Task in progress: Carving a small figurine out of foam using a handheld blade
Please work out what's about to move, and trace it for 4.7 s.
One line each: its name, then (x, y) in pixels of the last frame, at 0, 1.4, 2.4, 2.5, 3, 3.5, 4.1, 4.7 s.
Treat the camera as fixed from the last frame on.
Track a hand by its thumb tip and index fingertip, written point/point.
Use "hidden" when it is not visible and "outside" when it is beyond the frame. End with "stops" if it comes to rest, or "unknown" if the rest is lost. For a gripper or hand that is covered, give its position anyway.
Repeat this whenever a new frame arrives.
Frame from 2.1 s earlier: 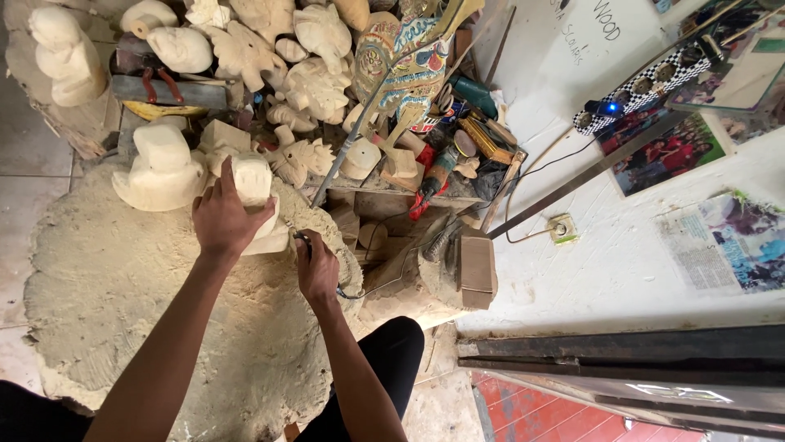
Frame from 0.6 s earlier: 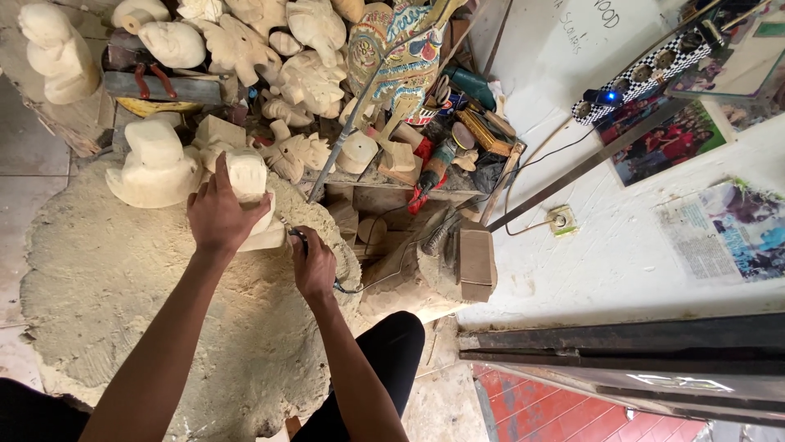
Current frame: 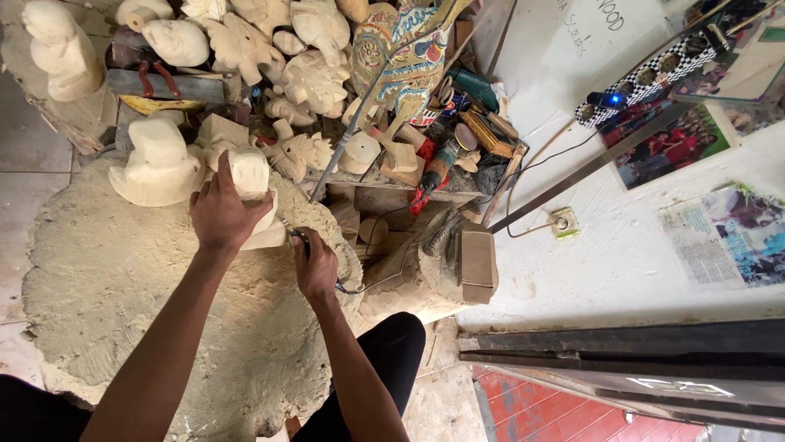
left hand: (269, 197)/(226, 154) (268, 194)/(221, 152) (269, 199)/(232, 151) (270, 200)/(234, 151) (271, 202)/(236, 154) (271, 202)/(234, 154) (271, 208)/(240, 155) (271, 214)/(242, 157)

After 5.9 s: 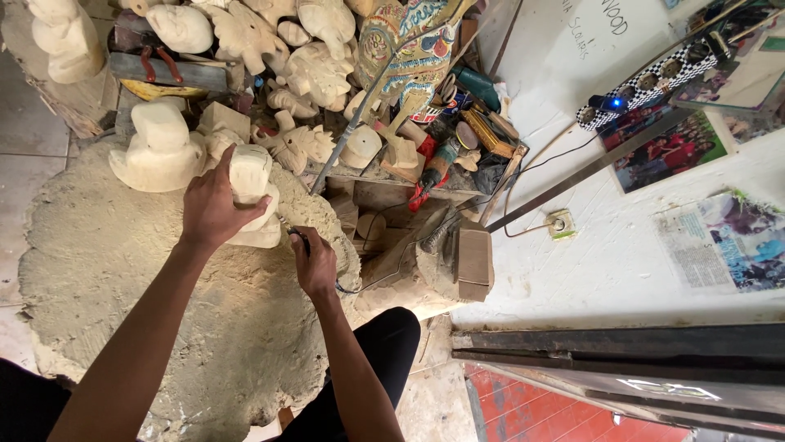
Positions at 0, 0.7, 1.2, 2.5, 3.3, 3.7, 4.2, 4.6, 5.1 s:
left hand: (264, 202)/(228, 145) (264, 201)/(229, 145) (264, 200)/(230, 145) (269, 190)/(233, 139) stops

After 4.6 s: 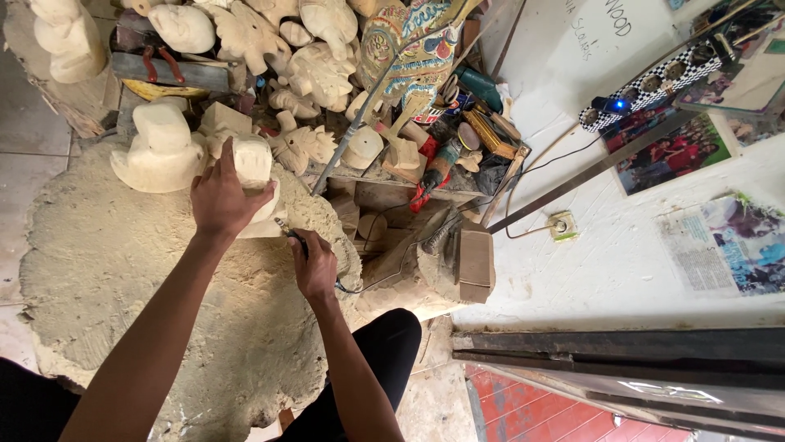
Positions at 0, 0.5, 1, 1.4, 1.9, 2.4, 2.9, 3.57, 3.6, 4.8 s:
left hand: (268, 187)/(228, 139) (267, 185)/(227, 137) (269, 186)/(226, 138) (268, 180)/(218, 136) (274, 201)/(245, 158) (273, 201)/(234, 164) (283, 201)/(247, 168) (282, 199)/(243, 171) (282, 199)/(243, 171) (275, 191)/(233, 167)

